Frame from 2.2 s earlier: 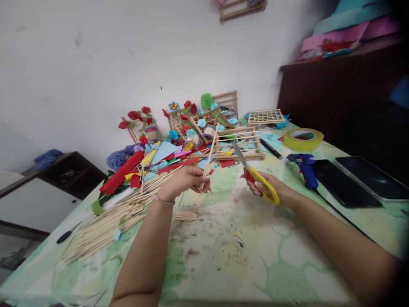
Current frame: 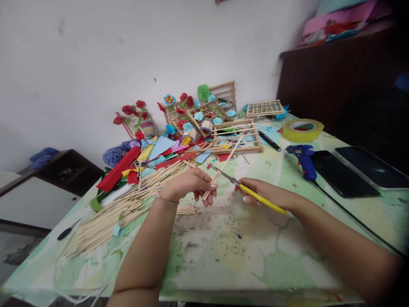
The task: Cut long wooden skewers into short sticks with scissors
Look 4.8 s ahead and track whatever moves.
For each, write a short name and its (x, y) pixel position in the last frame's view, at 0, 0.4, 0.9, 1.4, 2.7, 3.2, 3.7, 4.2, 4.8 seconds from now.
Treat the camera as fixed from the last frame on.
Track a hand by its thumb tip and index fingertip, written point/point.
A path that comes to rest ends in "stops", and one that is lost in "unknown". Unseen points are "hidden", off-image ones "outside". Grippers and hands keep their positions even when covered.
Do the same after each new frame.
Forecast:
scissors with yellow and red handles: (244, 188) (244, 189) (246, 182) (254, 171) (249, 177) (244, 182) stops
long wooden skewer: (226, 164) (225, 164) (228, 160) (248, 144) (242, 149) (241, 150) stops
short wooden stick: (210, 188) (209, 189) (199, 185) hidden hidden hidden hidden hidden hidden
left hand: (219, 188)/(215, 198) (220, 188)/(214, 198) (211, 181)/(207, 190) (178, 201)/(182, 201) (219, 167)/(221, 158) (218, 170)/(221, 165) (220, 171)/(222, 168) (217, 173)/(219, 176) (220, 171)/(220, 174)
right hand: (240, 201)/(237, 194) (241, 198)/(242, 196) (243, 191)/(245, 189) (245, 179)/(250, 179) (246, 188)/(247, 187) (234, 190)/(238, 188) (243, 194)/(241, 190) (233, 191)/(234, 185) (242, 195)/(243, 192)

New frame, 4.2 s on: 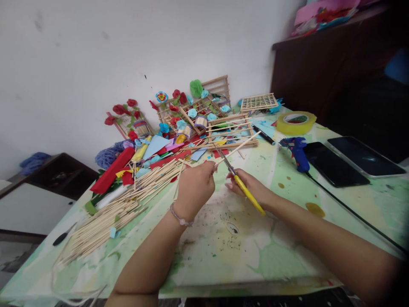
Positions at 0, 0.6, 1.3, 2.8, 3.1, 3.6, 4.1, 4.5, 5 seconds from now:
left hand: (211, 169)/(214, 172) (214, 168)/(214, 170) (218, 168)/(217, 165) (216, 169)/(212, 178) (216, 169)/(211, 177) (216, 168)/(215, 177) (219, 169)/(213, 181) (217, 169)/(213, 176) (215, 168)/(213, 178)
right hand: (227, 186)/(229, 180) (237, 190)/(238, 187) (229, 187)/(231, 183) (231, 189)/(232, 185) (237, 192)/(236, 189) (227, 188)/(230, 183) (237, 192)/(236, 188) (231, 188)/(232, 185) (232, 182)/(240, 186)

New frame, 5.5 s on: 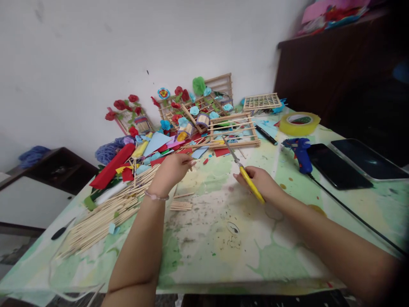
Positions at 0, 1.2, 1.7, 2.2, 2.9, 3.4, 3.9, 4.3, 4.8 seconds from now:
scissors with yellow and red handles: (243, 171) (231, 186) stops
long wooden skewer: hidden (230, 143) (221, 132) (218, 162) (217, 169) (217, 171) (219, 177) (220, 180) (207, 170)
short wooden stick: (191, 160) (173, 149) (173, 145) (210, 158) (210, 158) (212, 160) (208, 158) (209, 162) (195, 153)
left hand: (196, 162)/(194, 168) (174, 146)/(174, 157) (179, 138)/(182, 147) (214, 152)/(218, 152) (216, 153)/(218, 156) (221, 158)/(219, 159) (217, 155)/(216, 157) (218, 159)/(217, 162) (204, 151)/(204, 153)
right hand: (234, 178)/(243, 181) (242, 146)/(237, 139) (228, 139)/(229, 142) (218, 168)/(222, 172) (217, 172)/(217, 179) (214, 177)/(218, 179) (216, 179)/(219, 182) (220, 176)/(224, 181) (209, 206)/(214, 214)

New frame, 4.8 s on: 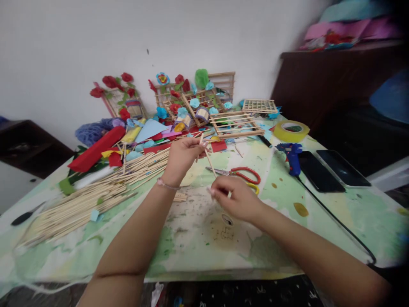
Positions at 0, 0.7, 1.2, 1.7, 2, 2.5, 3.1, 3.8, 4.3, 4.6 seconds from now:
long wooden skewer: (210, 163) (207, 167) (209, 168) (215, 172) (216, 151) (245, 156) (237, 174) (236, 175) (235, 175) (230, 169)
short wooden stick: (200, 145) (194, 140) (202, 142) (209, 147) (196, 142) (217, 161) (228, 179) (231, 181) (231, 179) (223, 178)
left hand: (211, 144)/(209, 146) (207, 139)/(204, 141) (211, 146)/(209, 148) (217, 147)/(215, 152) (205, 136)/(201, 137) (227, 158)/(224, 160) (241, 175)/(238, 176) (242, 179)/(240, 179) (240, 178)/(239, 179) (234, 175)/(233, 175)
right hand: (211, 198)/(215, 206) (179, 242)/(191, 242) (213, 164)/(211, 161) (219, 168)/(215, 165) (232, 158)/(226, 160) (272, 142)/(263, 148) (250, 150)/(245, 158) (246, 152)/(243, 160) (248, 149)/(242, 158) (259, 146)/(248, 153)

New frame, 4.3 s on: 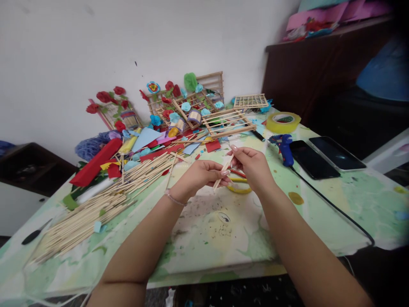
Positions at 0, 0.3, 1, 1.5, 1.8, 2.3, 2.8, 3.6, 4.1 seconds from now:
scissors with yellow and red handles: (233, 179) (233, 179) (233, 179) (233, 179) (233, 179) (224, 176) (231, 153) (227, 171) (225, 173)
long wooden skewer: (224, 171) (218, 166) (219, 171) (214, 166) (205, 163) (200, 159) (195, 151) (204, 157) (203, 159)
short wooden stick: (220, 176) (213, 176) (214, 177) (206, 176) (199, 170) (193, 169) (188, 162) (194, 168) (193, 170)
left hand: (229, 173)/(229, 174) (223, 172)/(223, 172) (225, 172)/(224, 173) (218, 171)/(217, 173) (211, 166)/(209, 168) (205, 164)/(203, 166) (196, 156)/(196, 159) (205, 162)/(204, 166) (205, 164)/(205, 167)
right hand: (233, 145)/(230, 154) (244, 141)/(235, 149) (222, 153)/(226, 167) (232, 145)/(227, 156) (232, 158)/(233, 163) (226, 182)/(231, 173) (231, 168)/(227, 163) (225, 186)/(227, 180) (225, 188)/(227, 181)

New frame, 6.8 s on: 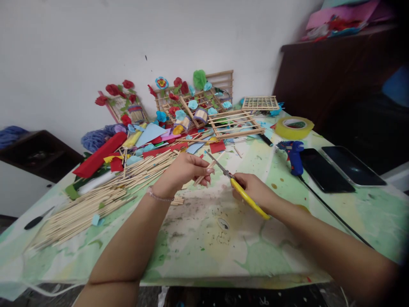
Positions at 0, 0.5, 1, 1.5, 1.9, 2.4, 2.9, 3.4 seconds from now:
long wooden skewer: (210, 167) (216, 158) (221, 159) (220, 158) (223, 156) (224, 156) (226, 158) (222, 159)
left hand: (216, 172)/(212, 175) (212, 164)/(210, 171) (208, 168)/(210, 167) (208, 169)/(209, 169) (212, 165)/(214, 159) (214, 166)/(215, 161) (215, 168)/(217, 166) (214, 167)/(215, 170)
right hand: (233, 192)/(238, 191) (224, 186)/(229, 187) (227, 189)/(232, 189) (234, 194)/(234, 191) (225, 187)/(231, 186) (237, 195)/(233, 191) (226, 191)/(229, 183) (233, 192)/(234, 189)

